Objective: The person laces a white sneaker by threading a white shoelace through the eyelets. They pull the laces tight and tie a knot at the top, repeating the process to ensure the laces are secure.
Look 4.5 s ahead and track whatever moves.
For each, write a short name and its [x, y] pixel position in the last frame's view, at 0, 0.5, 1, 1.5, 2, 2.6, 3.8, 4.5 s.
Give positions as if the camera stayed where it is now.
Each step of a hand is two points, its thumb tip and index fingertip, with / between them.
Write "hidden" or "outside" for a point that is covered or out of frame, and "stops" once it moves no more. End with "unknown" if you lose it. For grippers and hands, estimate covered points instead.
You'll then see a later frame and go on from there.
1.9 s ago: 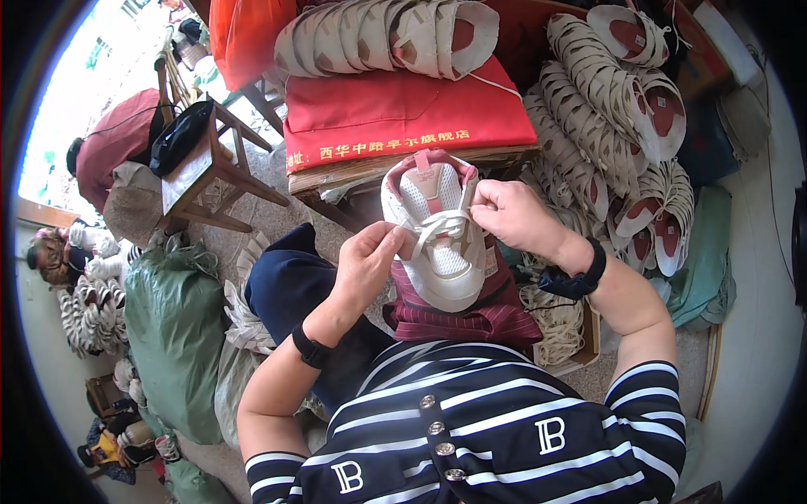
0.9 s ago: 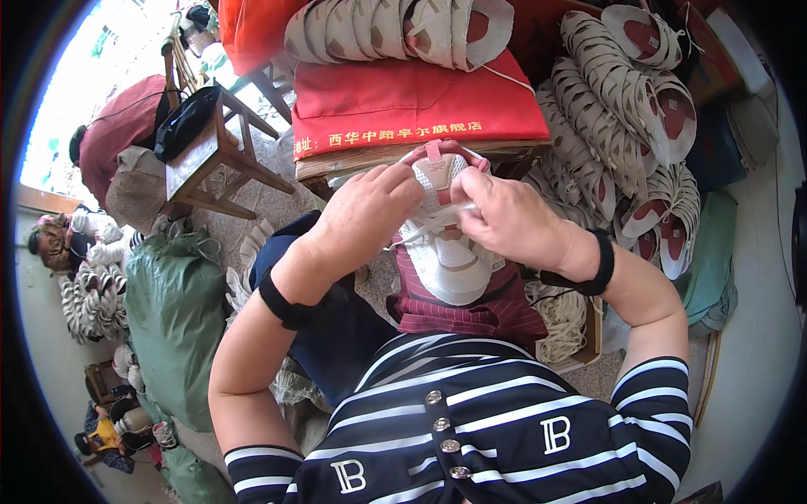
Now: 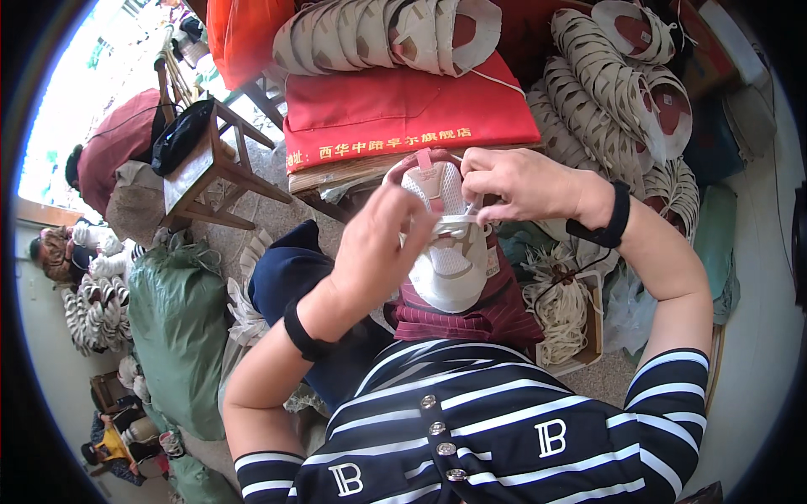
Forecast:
white and pink sneaker: [444, 236] [442, 236] [443, 235] [443, 233] [436, 238] [441, 236] [435, 244] [425, 201]
white shoelace: [451, 227] [453, 223] [451, 223] [449, 223] [446, 222] [442, 223] [429, 232] [405, 222]
left hand: [436, 224]/[419, 208] [428, 238]/[426, 226] [419, 217]/[419, 229] [426, 216]/[417, 188] [426, 216]/[416, 188] [418, 215]/[439, 209] [407, 214]/[398, 208] [410, 232]/[410, 206]
right hand: [485, 216]/[483, 193] [470, 202]/[481, 193] [453, 180]/[461, 187] [455, 188]/[464, 192] [415, 155]/[419, 169] [460, 198]/[457, 190] [427, 205]/[418, 198] [408, 298]/[396, 299]

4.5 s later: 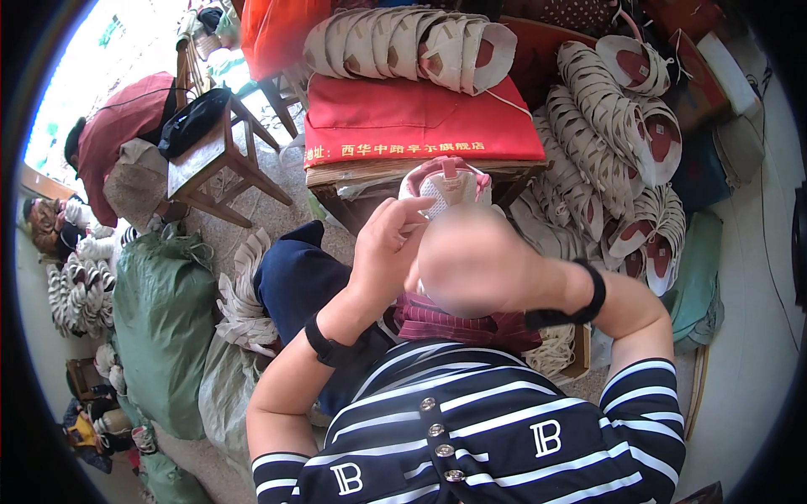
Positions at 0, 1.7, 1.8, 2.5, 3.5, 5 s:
white and pink sneaker: [446, 199] [456, 238] [455, 238] stops
white shoelace: [426, 217] [451, 226] stops
left hand: [425, 230]/[428, 205] [428, 204]/[428, 188] [423, 205]/[420, 193] [257, 184]/[271, 198] [406, 220]/[393, 202] [427, 227]/[414, 238]
right hand: [431, 284]/[419, 284] [470, 206]/[473, 200] [479, 197]/[483, 193] [613, 133]/[617, 142] [468, 237]/[472, 227] [470, 202]/[473, 198]

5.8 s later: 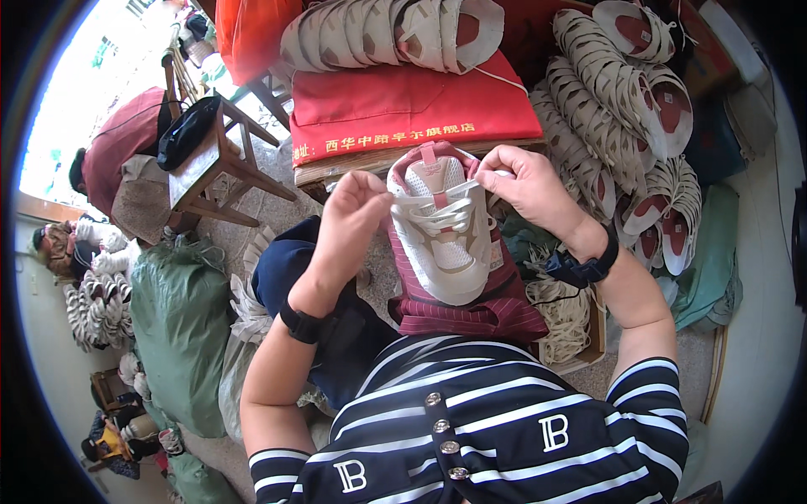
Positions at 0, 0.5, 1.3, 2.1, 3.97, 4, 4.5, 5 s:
left hand: [389, 194]/[381, 188] [408, 211]/[400, 199] [315, 216]/[316, 211] [230, 234]/[229, 223] [398, 208]/[385, 196] [400, 204]/[389, 193] [392, 206]/[405, 190] [397, 201]/[387, 198]
right hand: [480, 178]/[480, 172] [491, 191]/[490, 193] [519, 185]/[516, 180] [606, 172]/[599, 165] [469, 195]/[473, 182] [467, 196]/[472, 184] [481, 189]/[483, 170] [483, 196]/[481, 178]

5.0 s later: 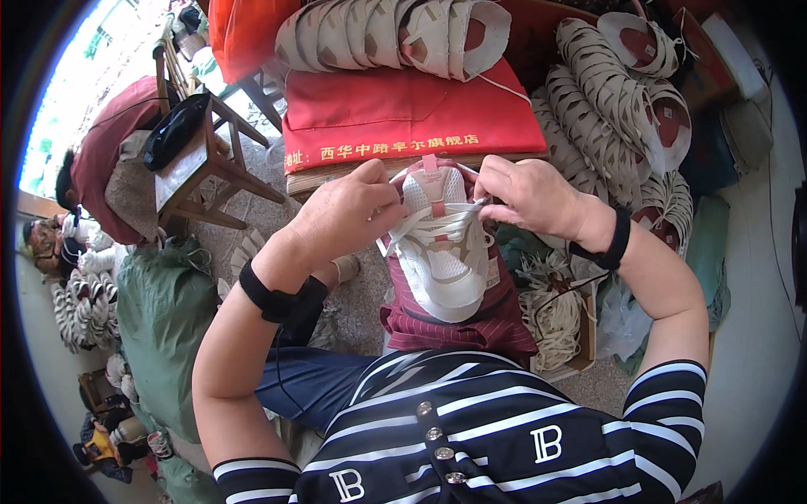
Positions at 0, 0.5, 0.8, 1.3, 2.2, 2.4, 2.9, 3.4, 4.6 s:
white and pink sneaker: [441, 241] [442, 243] [442, 241] [429, 260] [443, 241] stops
white shoelace: [438, 223] [439, 224] [440, 222] [425, 237] [441, 220] [439, 222] [437, 222] [430, 222] [438, 220]
left hand: [398, 215]/[387, 211] [407, 205]/[401, 207] [408, 189]/[409, 202] [425, 119]/[435, 133] [317, 178]/[333, 181] [342, 186]/[353, 188] [351, 204]/[355, 207] [373, 210]/[377, 215] [401, 205]/[393, 200]
right hand: [486, 212]/[485, 193] [484, 200]/[480, 194] [470, 198]/[479, 196] [446, 178]/[441, 191] [507, 171]/[498, 159] [494, 195]/[491, 192] [490, 195]/[491, 191] [480, 200]/[477, 186] [473, 187]/[477, 180]

